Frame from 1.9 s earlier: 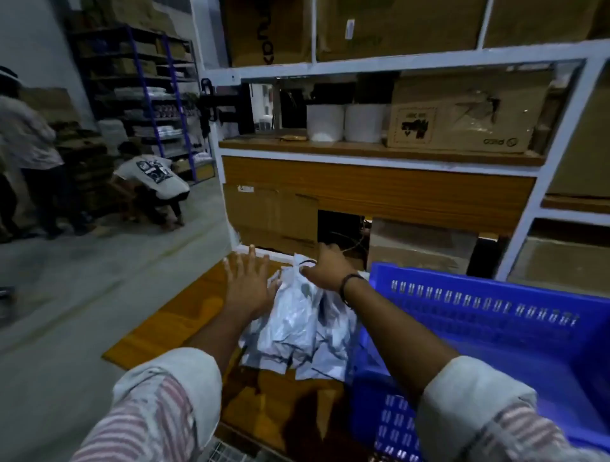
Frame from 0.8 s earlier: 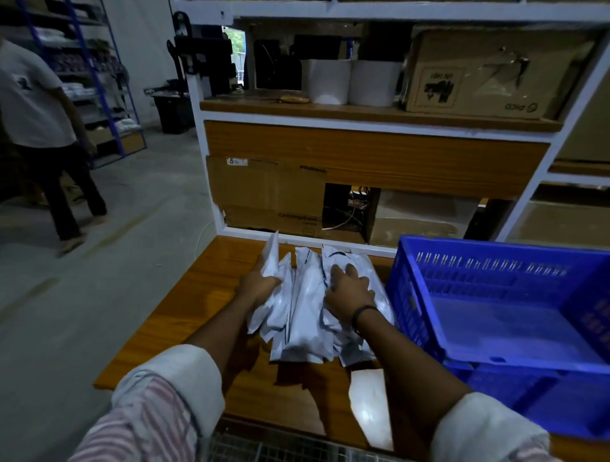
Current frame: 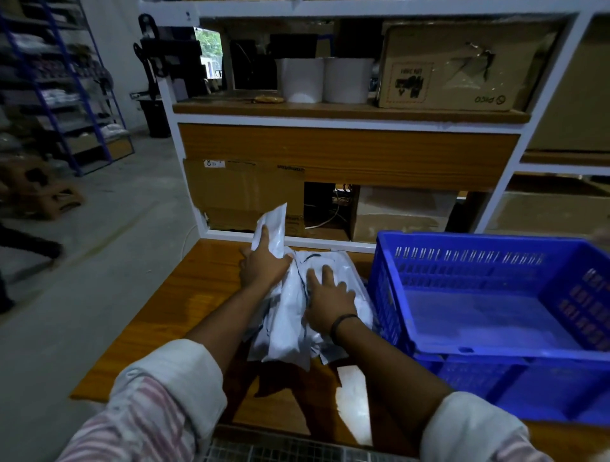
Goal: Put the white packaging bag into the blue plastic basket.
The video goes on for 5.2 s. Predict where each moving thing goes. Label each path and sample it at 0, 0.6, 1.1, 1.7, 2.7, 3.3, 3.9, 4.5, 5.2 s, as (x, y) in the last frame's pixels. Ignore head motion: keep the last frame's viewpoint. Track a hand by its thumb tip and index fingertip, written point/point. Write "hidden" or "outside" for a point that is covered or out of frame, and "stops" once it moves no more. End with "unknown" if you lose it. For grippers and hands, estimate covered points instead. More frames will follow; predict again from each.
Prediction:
white packaging bag: (271, 243) (378, 226) (437, 284) (417, 310) stops
white packaging bag: (326, 295) (439, 222) (516, 230) (496, 251) (439, 323) (442, 322) (444, 312) stops
white packaging bag: hidden hidden hidden hidden hidden hidden (320, 284) (285, 283) (292, 254)
white packaging bag: hidden hidden hidden hidden hidden hidden (360, 289) (331, 285) (334, 244)
left hand: (293, 251)/(260, 225) (404, 236)/(371, 202) (451, 304)/(421, 264) (434, 331)/(395, 288) (432, 275)/(428, 253) (432, 278)/(425, 258) (337, 271)/(331, 262) (306, 294)/(297, 264) (307, 251)/(304, 225)
right hand: (306, 302)/(312, 265) (436, 229)/(440, 197) (508, 236)/(507, 208) (488, 252)/(484, 225) (444, 342)/(428, 296) (441, 318)/(426, 289) (385, 238)/(382, 226) (323, 282)/(335, 250) (322, 237)/(333, 210)

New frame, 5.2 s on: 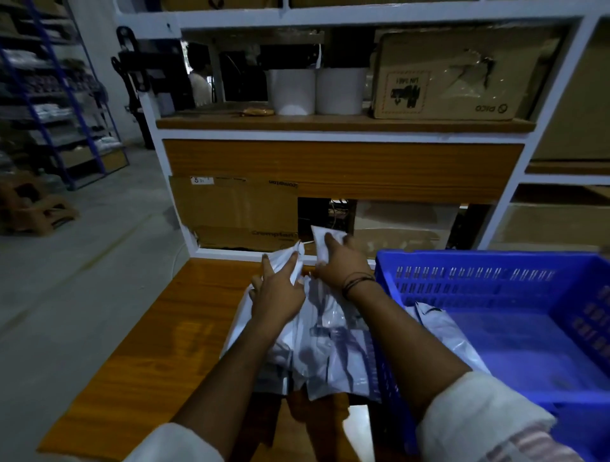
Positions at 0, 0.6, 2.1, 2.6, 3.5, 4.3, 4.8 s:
white packaging bag: (285, 281) (409, 256) (495, 347) (485, 345) (483, 338) stops
white packaging bag: (331, 267) (462, 239) (569, 315) (518, 339) (525, 338) stops
left hand: (301, 276)/(297, 248) (424, 250)/(420, 217) (517, 372)/(499, 312) (524, 363)/(481, 305) (504, 323)/(487, 306) (317, 282)/(303, 268) (284, 305)/(274, 290)
right hand: (318, 260)/(329, 230) (457, 225)/(462, 195) (553, 294)/(540, 285) (540, 367)/(502, 317) (533, 348)/(506, 294) (351, 274)/(357, 242) (294, 346)/(296, 313)

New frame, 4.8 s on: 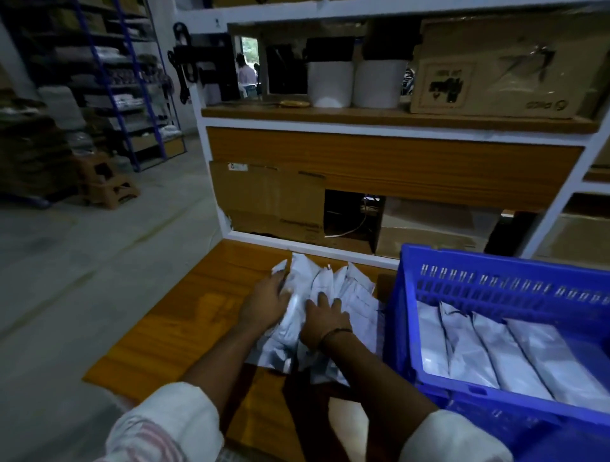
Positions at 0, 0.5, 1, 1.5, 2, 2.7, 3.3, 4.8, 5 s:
white packaging bag: (291, 305) (288, 303) (291, 295) (297, 265) (384, 235) (508, 313) (458, 327) (436, 325) (436, 325)
white packaging bag: (326, 300) (333, 309) (338, 308) (347, 282) (431, 224) outside (605, 369) stops
left hand: (297, 289)/(291, 275) (295, 302)/(291, 276) (297, 310)/(297, 271) (312, 273)/(302, 241) (407, 240)/(393, 204) (526, 318)/(506, 276) (468, 335)/(446, 296) (430, 249)/(426, 220) (357, 240)/(351, 217)
right hand: (302, 329)/(310, 300) (317, 318)/(334, 311) (313, 328)/(332, 302) (319, 299)/(341, 271) (419, 245)/(438, 203) outside (592, 354)/(576, 332) (467, 283)/(468, 243) (410, 262)/(417, 228)

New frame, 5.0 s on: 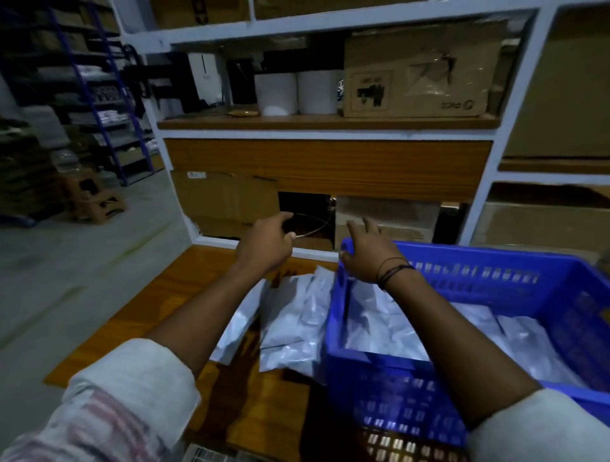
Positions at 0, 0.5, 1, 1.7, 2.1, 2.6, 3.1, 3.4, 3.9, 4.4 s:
white packaging bag: hidden (223, 315) (230, 312) (229, 271) (254, 222) (380, 244) (428, 315) (419, 322) (416, 327) (408, 325)
white packaging bag: (291, 310) (276, 308) (279, 310) (275, 295) (302, 230) (452, 236) (498, 283) (494, 287) (473, 306) (449, 327)
left hand: (288, 234)/(285, 214) (235, 295)/(235, 281) (250, 321)/(240, 288) (241, 275)/(232, 250) (269, 226)/(256, 200) (395, 254)/(380, 224) (447, 310)/(424, 284) (441, 346)/(414, 303) (425, 340)/(406, 297) (417, 352)/(401, 301)
right hand: (336, 252)/(345, 220) (256, 302)/(272, 281) (258, 328)/(277, 293) (259, 288)/(273, 261) (288, 241)/(300, 205) (449, 250)/(451, 216) (496, 291)/(489, 265) (494, 305)/(483, 278) (468, 311)/(465, 299) (447, 354)/(433, 317)

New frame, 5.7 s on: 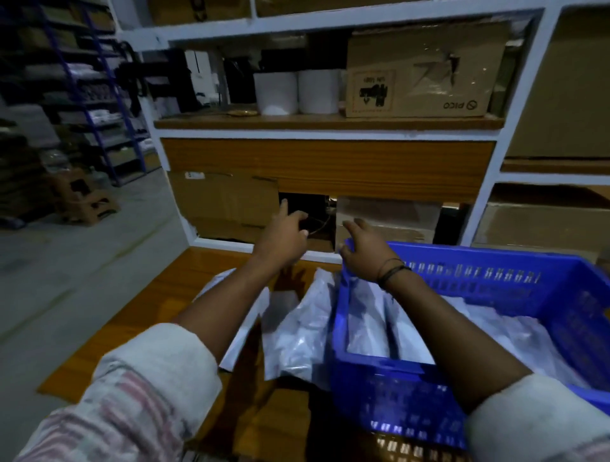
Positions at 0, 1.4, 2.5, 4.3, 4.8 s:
white packaging bag: (215, 284) (212, 301) (229, 276) (509, 330) (506, 330)
white packaging bag: (307, 333) (307, 333) (302, 280) hidden (515, 332)
left hand: (306, 231)/(305, 214) (212, 314)/(207, 286) (232, 280)/(229, 252) (548, 353)/(508, 317) (537, 382)/(507, 318)
right hand: (340, 246)/(346, 221) (269, 340)/(281, 302) (264, 293)/(269, 257) unknown

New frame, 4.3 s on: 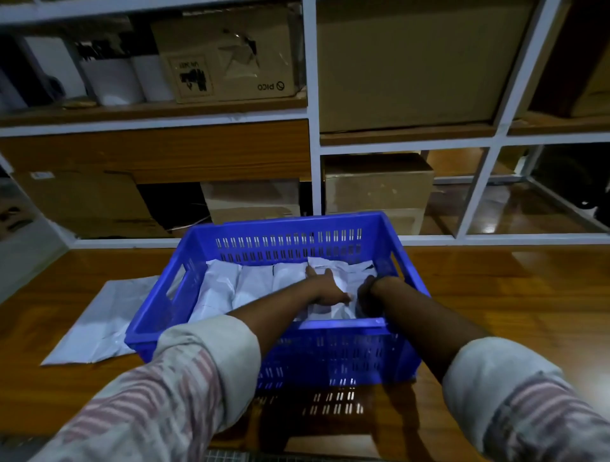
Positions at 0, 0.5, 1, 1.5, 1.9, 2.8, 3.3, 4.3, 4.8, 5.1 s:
white packaging bag: (91, 322) (91, 322) (91, 322) (91, 322) (91, 322) (83, 321) (63, 326) (35, 264) (153, 223) (230, 262)
white packaging bag: hidden hidden hidden hidden hidden (94, 314) (90, 328) (79, 257) (204, 222) (292, 253)
left hand: (344, 298)/(328, 273) (337, 323)/(330, 275) (336, 325)/(331, 273) (307, 280)/(303, 256) (167, 248)/(170, 243) (83, 331)/(82, 315) (82, 338)/(71, 309) (50, 269)/(47, 244) (162, 229)/(159, 203) (233, 252)/(230, 226)

